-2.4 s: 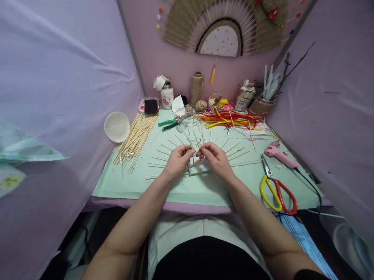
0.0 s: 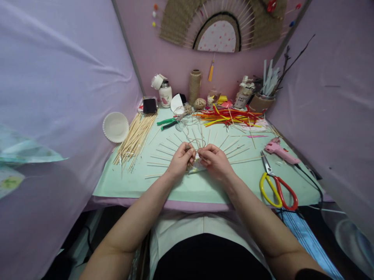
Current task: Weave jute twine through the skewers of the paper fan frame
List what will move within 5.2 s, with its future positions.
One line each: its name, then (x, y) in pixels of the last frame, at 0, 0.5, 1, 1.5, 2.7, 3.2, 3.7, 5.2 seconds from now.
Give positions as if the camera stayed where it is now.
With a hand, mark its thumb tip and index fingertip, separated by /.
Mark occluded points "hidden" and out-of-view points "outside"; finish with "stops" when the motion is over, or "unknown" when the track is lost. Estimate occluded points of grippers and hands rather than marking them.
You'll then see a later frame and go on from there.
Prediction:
left hand: (197, 148)/(192, 150) (197, 149)/(195, 151) (194, 147)/(192, 148) (194, 150)/(190, 147) (195, 156)/(193, 149) (197, 154)/(195, 150) (196, 151)/(190, 147) (194, 154)/(191, 148)
right hand: (199, 152)/(205, 153) (208, 146)/(209, 144) (206, 151)/(205, 146) (202, 155)/(201, 150) (197, 152)/(196, 154) (198, 150)/(199, 155) (196, 150)/(196, 154) (200, 149)/(199, 152)

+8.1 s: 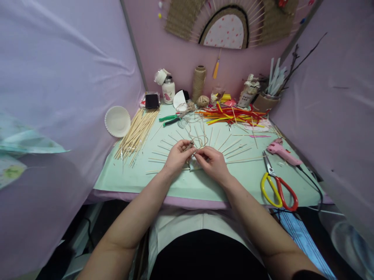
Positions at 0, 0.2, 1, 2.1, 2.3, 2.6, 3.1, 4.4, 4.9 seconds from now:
right hand: (196, 154)/(196, 158) (197, 153)/(197, 157) (199, 154)/(199, 158) (204, 148)/(204, 154) (205, 147)/(204, 150) (199, 154)/(206, 142) (198, 153)/(202, 146) (200, 154)/(201, 159) (203, 150)/(204, 155)

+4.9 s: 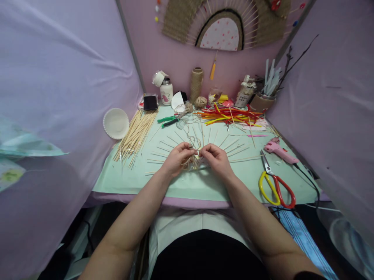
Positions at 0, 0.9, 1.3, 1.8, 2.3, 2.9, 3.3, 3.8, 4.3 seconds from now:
left hand: (196, 151)/(191, 149) (195, 151)/(194, 151) (196, 151)/(195, 152) (196, 151)/(195, 153) (198, 150)/(196, 154) (196, 147)/(192, 152) (195, 146)/(191, 152) (196, 147)/(193, 154) (198, 149)/(195, 155)
right hand: (202, 150)/(202, 155) (201, 150)/(196, 151) (202, 150)/(201, 153) (201, 152)/(200, 154) (198, 156)/(199, 156) (200, 152)/(201, 156) (201, 150)/(198, 153) (200, 152)/(200, 154) (201, 152)/(206, 155)

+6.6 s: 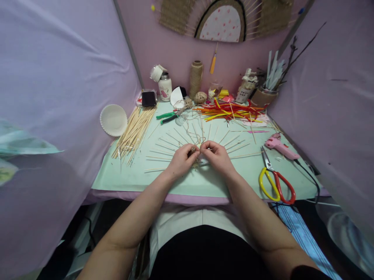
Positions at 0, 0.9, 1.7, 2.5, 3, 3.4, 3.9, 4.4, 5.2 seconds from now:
loose jute twine strand: (198, 149) (196, 148) (196, 148) (195, 148) (195, 148) (195, 148) (195, 149) (194, 145) (185, 130)
left hand: (198, 153)/(199, 153) (199, 150)/(195, 145) (197, 148)/(194, 144) (196, 149)/(196, 146) (196, 149)/(194, 143) (197, 150)/(194, 145) (197, 150)/(194, 144) (196, 148)/(192, 142) (186, 126)/(181, 122)
right hand: (201, 149)/(202, 151) (204, 144)/(206, 143) (199, 149)/(199, 152) (198, 151)/(198, 154) (199, 151)/(200, 153) (199, 150)/(198, 153) (200, 151)/(200, 154) (198, 150)/(198, 153) (188, 127)/(188, 128)

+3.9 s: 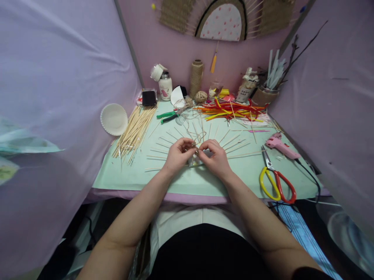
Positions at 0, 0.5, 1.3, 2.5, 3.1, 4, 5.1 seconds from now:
loose jute twine strand: (196, 148) (195, 145) (186, 129) (186, 132) (187, 133) stops
left hand: (198, 150)/(194, 144) (197, 147)/(192, 142) (186, 125)/(182, 121) (185, 127)/(183, 123) (189, 129)/(186, 126) (190, 131)/(184, 133) (189, 129)/(187, 126)
right hand: (200, 151)/(201, 154) (199, 149)/(198, 152) (189, 126)/(189, 127) (195, 124)/(192, 124) (192, 129)/(192, 132) (197, 124)/(198, 124) (204, 121)/(206, 118)

